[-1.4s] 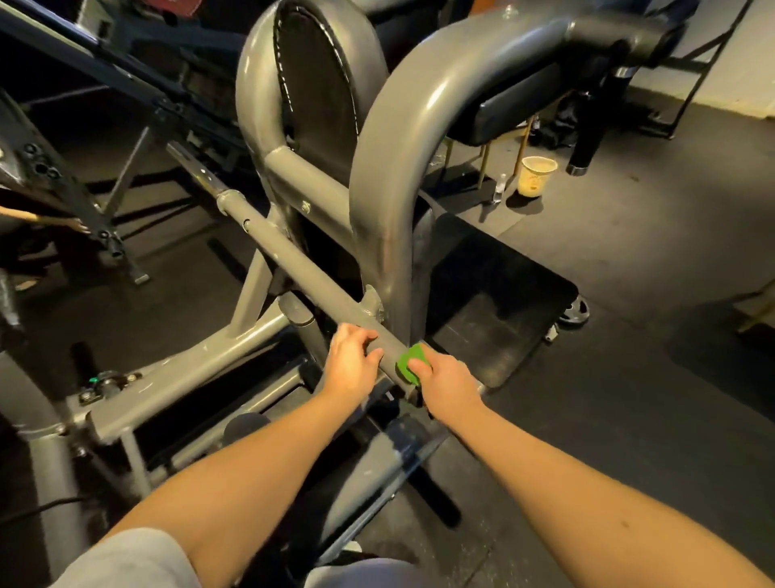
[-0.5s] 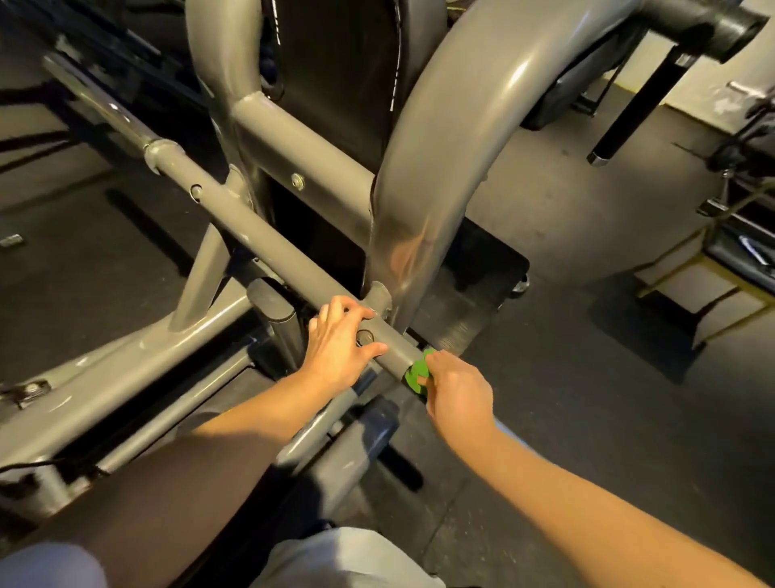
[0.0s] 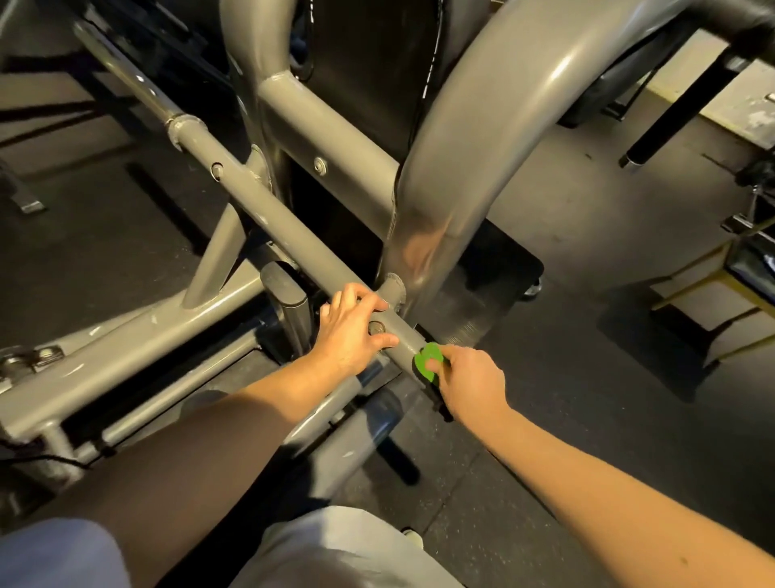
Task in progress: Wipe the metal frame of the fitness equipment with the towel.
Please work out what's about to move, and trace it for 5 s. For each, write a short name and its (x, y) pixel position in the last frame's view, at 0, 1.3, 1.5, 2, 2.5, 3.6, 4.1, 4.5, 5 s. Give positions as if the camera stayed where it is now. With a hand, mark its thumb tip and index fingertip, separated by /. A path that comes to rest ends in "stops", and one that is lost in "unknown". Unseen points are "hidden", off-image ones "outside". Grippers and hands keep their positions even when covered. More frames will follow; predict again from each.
green towel: (427, 361) (382, 328) (407, 345) (372, 396) (363, 278) (364, 291) (324, 269) (312, 253) (332, 263)
left hand: (397, 336)/(384, 305) (363, 312)/(359, 284) (354, 332)/(346, 295) (364, 362)/(384, 372) (369, 298)/(367, 288) (368, 312)/(368, 300) (325, 247)/(322, 246) (333, 273)/(311, 253) (339, 265)/(311, 260)
right hand: (431, 359)/(435, 369) (390, 337)/(391, 335) (415, 412)/(403, 377) (375, 398)/(361, 377) (429, 362)/(423, 338) (381, 335)/(385, 311) (368, 317)/(382, 295) (365, 314)/(379, 294) (355, 319)/(372, 297)

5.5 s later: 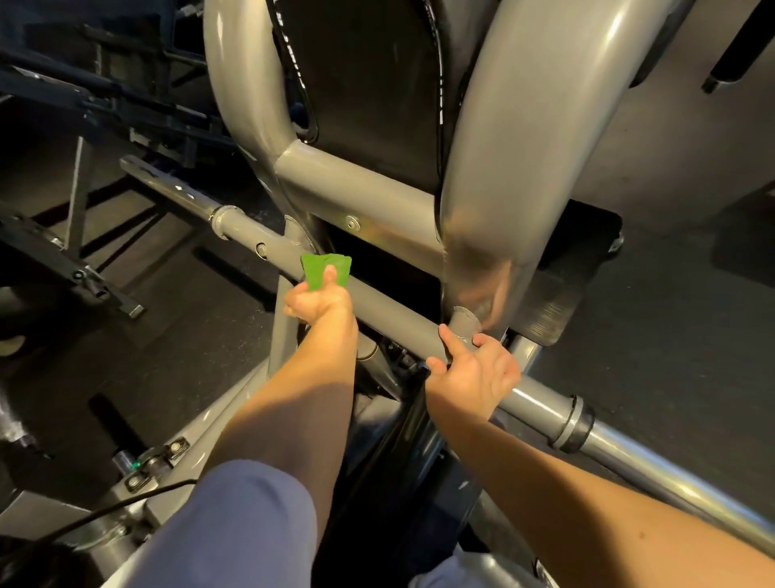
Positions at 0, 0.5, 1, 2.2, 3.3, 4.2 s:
green towel: (326, 270) (349, 294) (311, 270) (307, 251) (330, 274) (376, 303)
left hand: (329, 262)/(311, 287) (359, 299)/(344, 307) (313, 269)/(312, 281) (318, 253)/(315, 247) (338, 277)/(308, 273) (381, 309)/(348, 298)
right hand: (434, 353)/(446, 325) (401, 337)/(397, 312) (397, 330)/(391, 313) (398, 329)/(391, 307) (398, 329)/(390, 308) (434, 362)/(420, 337)

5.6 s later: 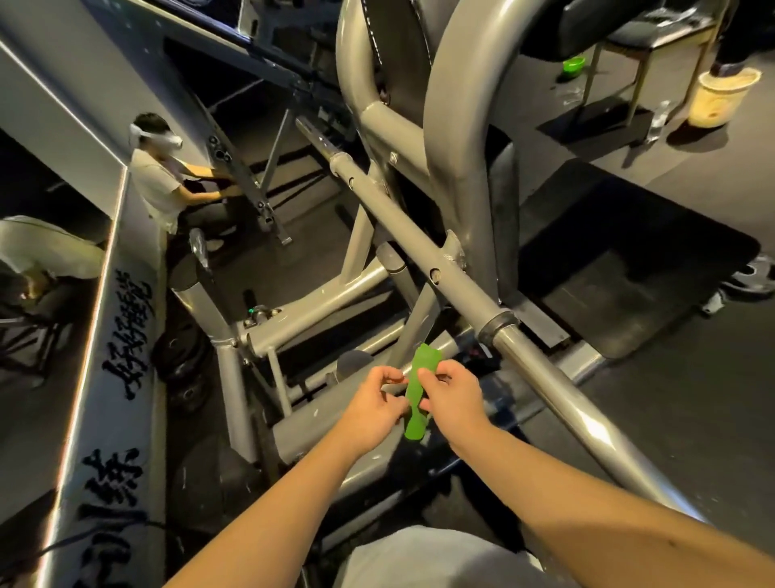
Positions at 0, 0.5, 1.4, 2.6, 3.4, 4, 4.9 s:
green towel: (420, 388) (396, 404) (438, 324) (423, 333) (419, 341) (417, 356) (427, 336)
left hand: (406, 402)/(405, 382) (393, 402)/(401, 405) (404, 327)/(398, 317) (410, 329)/(407, 325) (404, 339)/(403, 339) (400, 348)/(399, 348) (393, 363)/(391, 359)
right hand: (420, 371)/(422, 378) (404, 386)/(403, 377) (445, 317)/(462, 318) (426, 331)/(417, 324) (421, 338)/(414, 333) (419, 350)/(414, 348) (428, 329)/(426, 330)

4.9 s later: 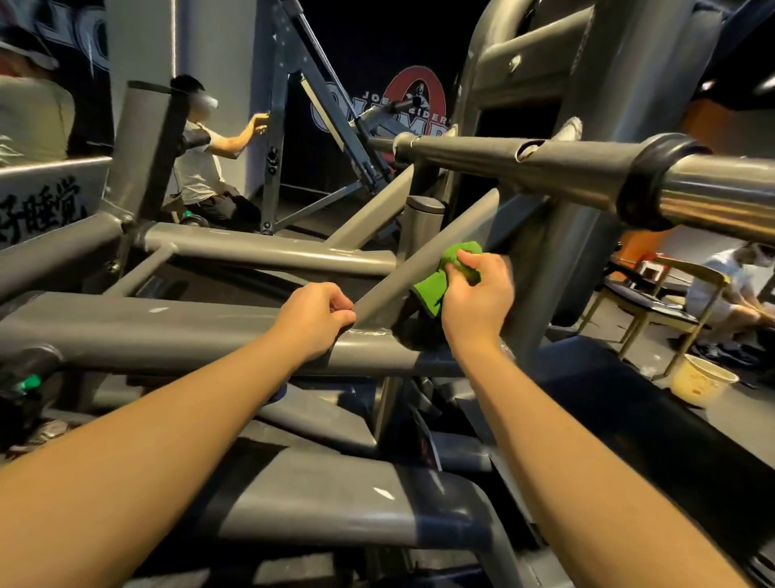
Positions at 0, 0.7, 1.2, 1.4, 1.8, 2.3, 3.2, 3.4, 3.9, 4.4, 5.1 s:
green towel: (446, 276) (367, 308) (403, 282) (370, 317) (389, 266) (452, 209) (376, 279) (367, 298) (402, 375) (483, 321) (403, 336)
left hand: (353, 314)/(352, 309) (352, 313)/(349, 312) (350, 314)/(351, 313) (350, 293)/(353, 304) (393, 237)/(390, 250) (454, 211)/(460, 212) (364, 279)/(365, 297) (349, 299)/(351, 315) (407, 344)/(418, 344) (374, 349)/(353, 308) (372, 343)/(348, 302)
right hand: (452, 266)/(452, 259) (362, 328)/(361, 310) (407, 292)/(404, 272) (374, 316)/(370, 297) (448, 270)/(454, 240) (426, 274)/(478, 227) (437, 275)/(477, 227) (434, 275)/(476, 229) (424, 369)/(425, 352) (484, 331)/(477, 323) (411, 323)/(407, 337)

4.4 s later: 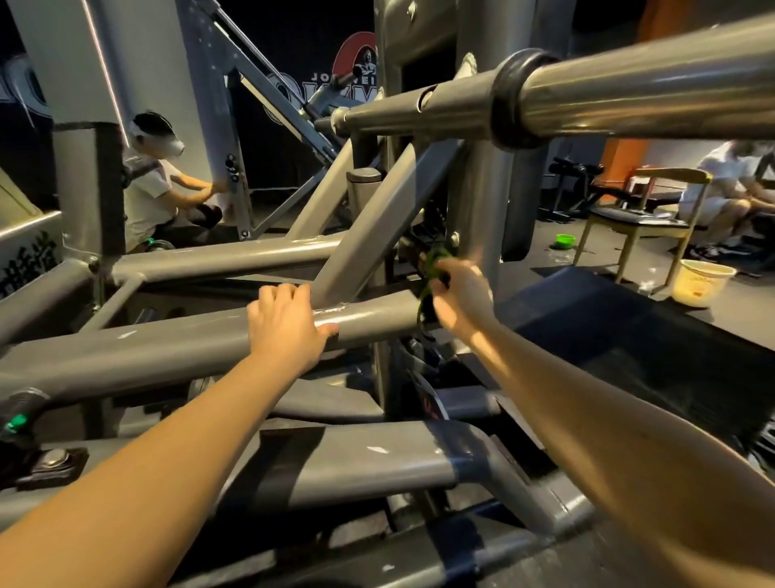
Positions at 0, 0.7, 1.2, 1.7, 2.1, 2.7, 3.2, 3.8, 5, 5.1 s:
green towel: (434, 273) (363, 305) (375, 294) (424, 279) (413, 303) (364, 328) (289, 326) (308, 316) (211, 319) (259, 310)
left hand: (336, 323)/(309, 290) (334, 318)/(304, 286) (332, 319)/(300, 283) (334, 319)/(303, 282) (329, 324)/(305, 288) (236, 356)/(224, 341) (236, 353)/(222, 335) (190, 357)/(168, 341) (144, 356)/(114, 333) (140, 357)/(116, 334)
right hand: (436, 282)/(429, 276) (365, 291)/(368, 305) (379, 298)/(373, 296) (416, 293)/(419, 285) (413, 319)/(411, 293) (352, 337)/(359, 328) (286, 354)/(281, 329) (313, 342)/(306, 316) (227, 322)/(210, 316) (270, 320)/(258, 311)

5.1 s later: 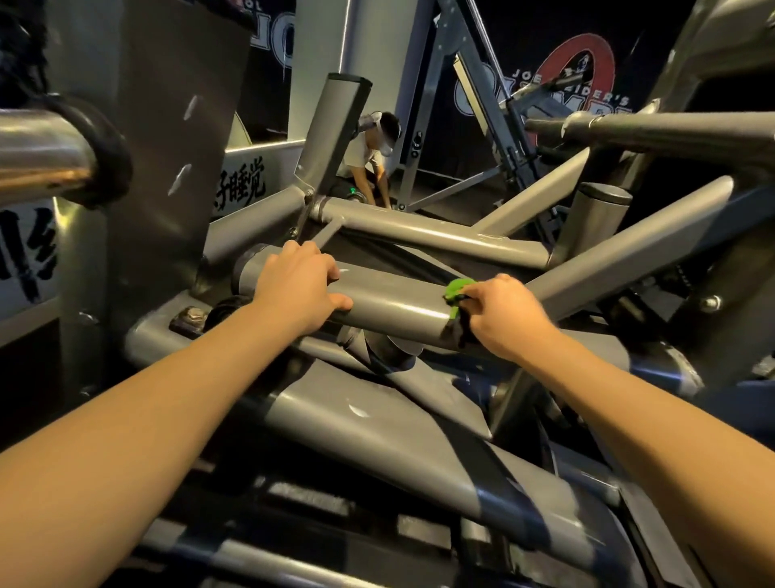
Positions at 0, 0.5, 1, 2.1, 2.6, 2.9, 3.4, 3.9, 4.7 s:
green towel: (458, 295) (390, 280) (382, 276) (368, 282) (345, 278) (350, 270) (294, 253) (283, 267) (274, 253)
left hand: (353, 296)/(339, 268) (351, 297)/(340, 269) (351, 297)/(341, 268) (282, 290)/(264, 260) (278, 288)/(263, 257) (280, 287)/(264, 253) (277, 284)/(262, 260) (231, 273)/(227, 292) (226, 278)/(227, 291)
right hand: (466, 309)/(455, 295) (395, 287)/(394, 282) (387, 274)/(393, 280) (380, 295)/(365, 282) (361, 289)/(344, 277) (359, 282)/(344, 271) (299, 263)/(290, 258) (301, 290)/(278, 274) (281, 269)/(270, 258)

